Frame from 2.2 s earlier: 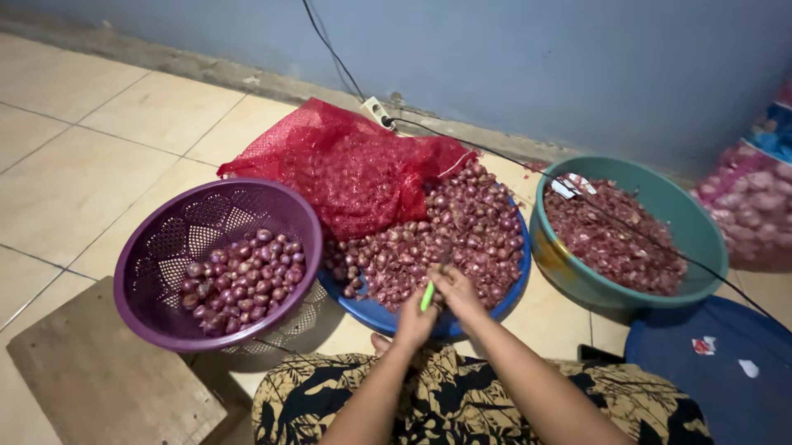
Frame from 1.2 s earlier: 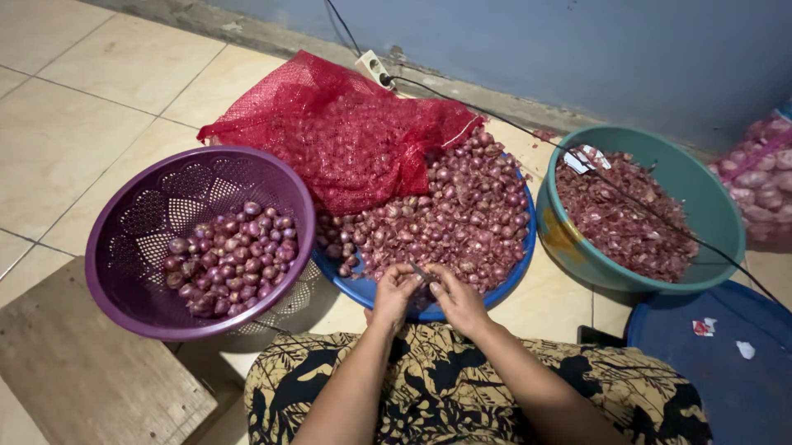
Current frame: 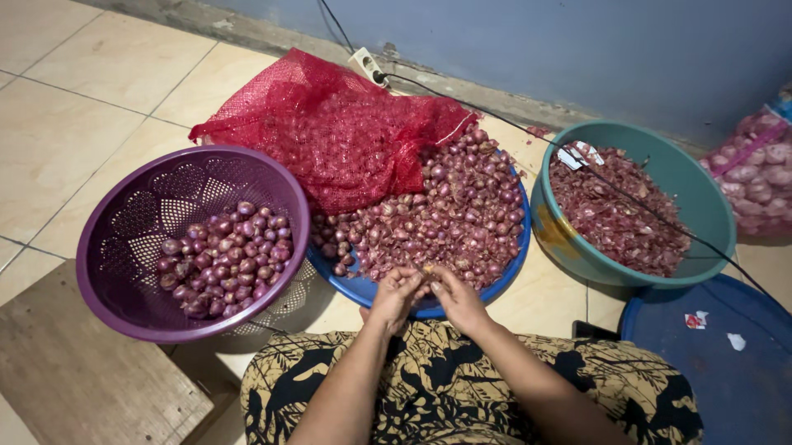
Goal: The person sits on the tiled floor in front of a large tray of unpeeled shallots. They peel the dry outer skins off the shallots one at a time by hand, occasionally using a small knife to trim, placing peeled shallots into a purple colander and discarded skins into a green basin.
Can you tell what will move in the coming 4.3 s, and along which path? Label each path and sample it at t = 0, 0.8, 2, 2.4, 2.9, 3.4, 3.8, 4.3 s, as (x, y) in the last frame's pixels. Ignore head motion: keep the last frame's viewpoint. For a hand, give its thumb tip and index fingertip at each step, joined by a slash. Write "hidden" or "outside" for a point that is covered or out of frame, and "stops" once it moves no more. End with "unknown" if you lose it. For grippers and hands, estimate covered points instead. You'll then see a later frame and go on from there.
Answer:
right hand: (431, 282)/(427, 263) (459, 266)/(455, 258) (435, 262)/(433, 247) (431, 275)/(422, 262) (442, 272)/(431, 262) (442, 266)/(434, 267) (428, 264)/(429, 266) (435, 275)/(429, 260)

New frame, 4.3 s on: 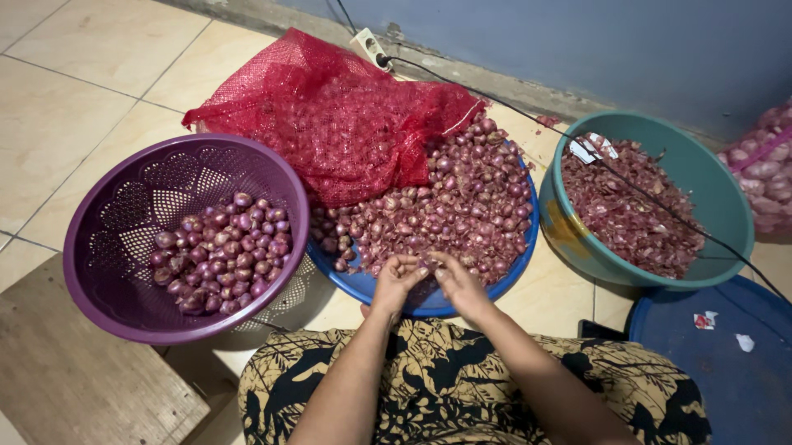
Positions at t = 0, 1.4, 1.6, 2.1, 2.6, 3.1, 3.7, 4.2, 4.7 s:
small purple shallot: (427, 265) (428, 272) (401, 257) hidden hidden hidden hidden hidden hidden
left hand: (424, 269)/(418, 258) (430, 272)/(435, 272) (405, 257)/(408, 255) (337, 222)/(312, 201) (408, 262)/(412, 253) (423, 263)/(424, 251) (416, 264)/(414, 253) (416, 265)/(413, 258) (428, 274)/(427, 263)
right hand: (439, 275)/(434, 259) (441, 273)/(432, 264) (441, 273)/(435, 260) (440, 269)/(440, 264) (457, 273)/(454, 268) (434, 266)/(434, 252) (435, 283)/(434, 259) (438, 279)/(435, 259) (442, 264)/(434, 261)

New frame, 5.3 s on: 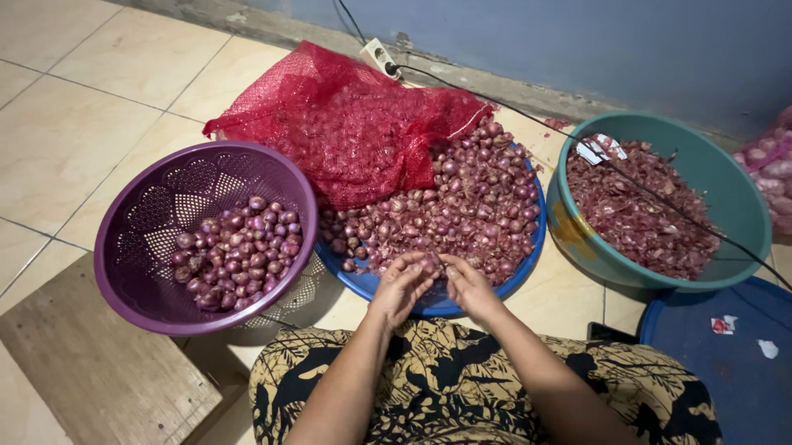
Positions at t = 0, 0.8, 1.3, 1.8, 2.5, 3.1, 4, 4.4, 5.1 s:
small green-handled knife: (450, 278) (457, 290) (445, 280) (434, 271) hidden hidden (450, 277) stops
small purple shallot: (428, 265) (424, 266) (403, 264) hidden hidden hidden hidden hidden hidden
small purple shallot: hidden hidden hidden (395, 266) (422, 262) stops
left hand: (418, 266)/(420, 255) (425, 272)/(418, 254) (408, 261)/(406, 249) (401, 259)/(401, 254) (419, 265)/(419, 257) (423, 267)/(418, 254) (421, 262)/(421, 255) (416, 262)/(419, 263) (419, 265)/(422, 256)
right hand: (450, 268)/(440, 257) (449, 272)/(438, 260) (453, 271)/(452, 261) (425, 279)/(436, 269) (437, 260)/(432, 251) (436, 273)/(429, 257) (448, 269)/(441, 257) (437, 273)/(427, 264) (444, 268)/(436, 258)

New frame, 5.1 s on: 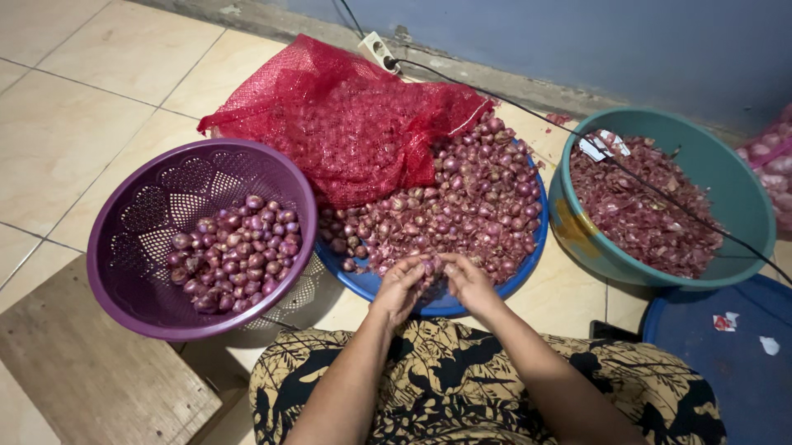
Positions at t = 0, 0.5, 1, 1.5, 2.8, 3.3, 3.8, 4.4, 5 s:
small green-handled knife: (452, 278) (453, 283) (459, 283) (449, 275) (454, 276) (468, 288) (475, 280) (469, 289) (497, 328)
small purple shallot: (429, 266) (426, 264) (425, 266) (430, 271) (391, 258) hidden hidden hidden hidden
small purple shallot: hidden hidden hidden hidden hidden hidden (405, 263) (436, 275) (453, 304)
left hand: (423, 267)/(426, 257) (422, 266)/(422, 257) (426, 271)/(418, 253) (432, 274)/(421, 262) (405, 250)/(401, 245) (386, 249)/(387, 233) (418, 262)/(414, 253) (440, 273)/(439, 266) (451, 293)/(455, 282)
right hand: (448, 269)/(440, 258) (450, 272)/(441, 260) (453, 269)/(443, 261) (449, 273)/(441, 264) (445, 277)/(445, 262) (454, 274)/(445, 266) (451, 276)/(451, 259) (441, 277)/(437, 260) (471, 314)/(468, 299)

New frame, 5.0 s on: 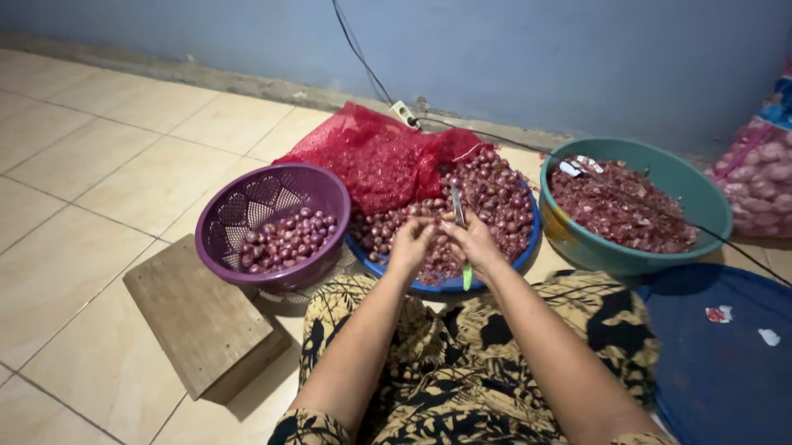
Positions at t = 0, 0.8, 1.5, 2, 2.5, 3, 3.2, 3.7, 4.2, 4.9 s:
left hand: (435, 223)/(438, 218) (437, 234)/(432, 223) (440, 231)/(438, 227) (431, 226)/(430, 223) (435, 229)/(432, 229) (429, 227)/(426, 223) (430, 230)/(426, 227) (434, 234)/(426, 224) (433, 233)/(431, 231) (441, 242)/(439, 238)
right hand: (443, 223)/(442, 217) (428, 221)/(430, 218) (444, 219)/(442, 224) (441, 226)/(437, 219) (439, 228)/(435, 227) (442, 233)/(437, 224) (439, 235)/(436, 230) stops

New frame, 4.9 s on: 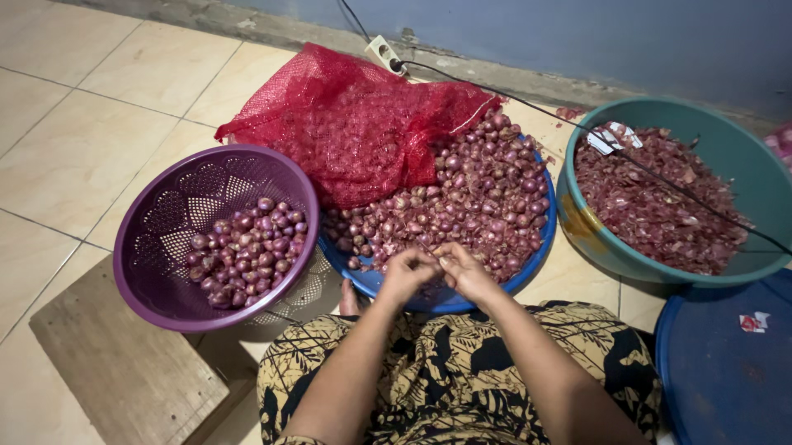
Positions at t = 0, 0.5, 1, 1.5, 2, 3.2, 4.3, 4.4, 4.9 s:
small green-handled knife: hidden hidden hidden (473, 270) (458, 261) (444, 249) (470, 270) stops
small purple shallot: hidden hidden (435, 251) (439, 245) (438, 245) (430, 243) (279, 205) hidden hidden
left hand: (438, 267)/(435, 262) (422, 264)/(422, 257) (439, 248)/(437, 248) (437, 246)/(439, 241) (438, 244)/(434, 241) (429, 240)/(428, 236) (291, 199)/(274, 195) (306, 198)/(278, 184) (373, 250)/(372, 243)
right hand: (441, 259)/(435, 252) (450, 250)/(444, 241) (437, 258)/(441, 248) (458, 240)/(451, 235) (452, 251)/(446, 241) (445, 253)/(443, 240) (453, 251)/(445, 243) stops

